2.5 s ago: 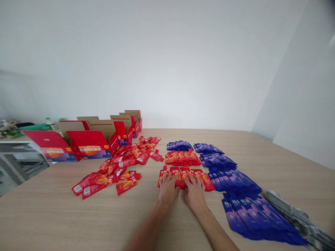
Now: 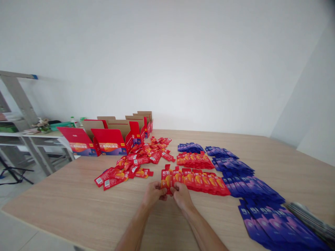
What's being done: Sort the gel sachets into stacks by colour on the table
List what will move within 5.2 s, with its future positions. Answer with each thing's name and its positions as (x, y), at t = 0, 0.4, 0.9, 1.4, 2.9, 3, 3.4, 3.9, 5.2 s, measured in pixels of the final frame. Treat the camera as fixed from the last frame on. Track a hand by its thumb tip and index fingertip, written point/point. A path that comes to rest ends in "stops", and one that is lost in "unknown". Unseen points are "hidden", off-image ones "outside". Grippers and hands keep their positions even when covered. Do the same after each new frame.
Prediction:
red gel sachet: (167, 181) (166, 195) (176, 180) (182, 178) (180, 179) (179, 178) (178, 178) (178, 178) hidden
red gel sachet: (143, 173) (143, 173) (143, 173) (143, 173) (143, 173) (143, 173) (142, 173) (154, 186) (181, 191)
left hand: (169, 188)/(166, 189) (165, 176)/(163, 181) (173, 185)/(169, 179) (178, 186)/(180, 176) (175, 186)/(175, 177) (172, 186)/(172, 176) (157, 181)/(152, 174) (153, 186)/(154, 179) (178, 190)/(179, 188)
right hand: (172, 188)/(172, 192) (172, 198)/(172, 202) (180, 186)/(180, 189) (184, 186)/(186, 176) (183, 185)/(184, 177) (182, 186)/(183, 177) (172, 190)/(171, 182) (172, 195)/(169, 186) (188, 190)/(185, 192)

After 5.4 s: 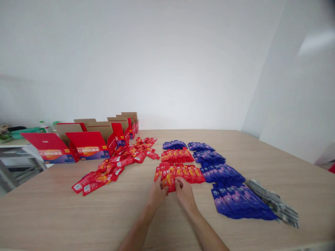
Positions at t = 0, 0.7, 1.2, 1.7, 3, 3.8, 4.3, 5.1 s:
red gel sachet: (169, 181) (194, 173) (198, 172) (197, 172) hidden hidden hidden hidden
bunch of loose red sachets: (100, 177) (100, 177) (100, 177) (100, 177) (100, 177) (109, 169) (113, 172) (109, 196)
left hand: (170, 186)/(167, 177) (190, 181)/(188, 171) (194, 178)/(194, 173) (195, 179)/(194, 174) (122, 180)/(118, 172) (116, 164)/(110, 161) (120, 169)/(116, 165) (115, 195)/(115, 186)
right hand: (176, 181)/(174, 180) (200, 180)/(198, 174) (202, 179)/(200, 175) (200, 179)/(200, 174) (130, 179)/(131, 172) (120, 157)/(126, 151) (123, 163)/(125, 159) (119, 188)/(115, 187)

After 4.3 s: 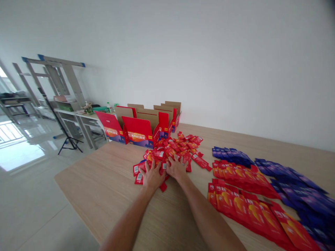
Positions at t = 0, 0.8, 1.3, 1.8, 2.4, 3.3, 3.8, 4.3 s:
bunch of loose red sachets: (157, 168) (153, 201) (153, 204) stops
red gel sachet: hidden hidden hidden (182, 205) (192, 203) (221, 248) (226, 235) (258, 233)
left hand: (165, 170)/(161, 162) (162, 209)/(162, 195) (161, 205)/(161, 198) (170, 200)/(174, 195) (172, 190)/(176, 184) (219, 216)/(210, 210) (220, 213)/(216, 212) unknown
right hand: (168, 163)/(170, 158) (167, 203)/(161, 196) (177, 211)/(173, 195) (188, 217)/(182, 199) (199, 213)/(193, 195) (224, 225)/(221, 235) (238, 244)/(231, 236) outside/(264, 236)

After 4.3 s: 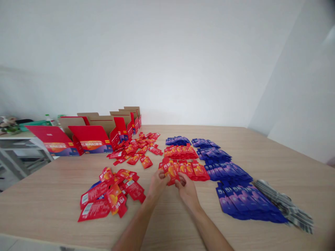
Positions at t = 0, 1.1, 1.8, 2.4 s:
red gel sachet: (172, 173) (194, 170) (191, 169) hidden
right hand: (175, 180)/(176, 173) (200, 176)/(198, 169) (199, 177)/(198, 171) (170, 178)/(167, 172)

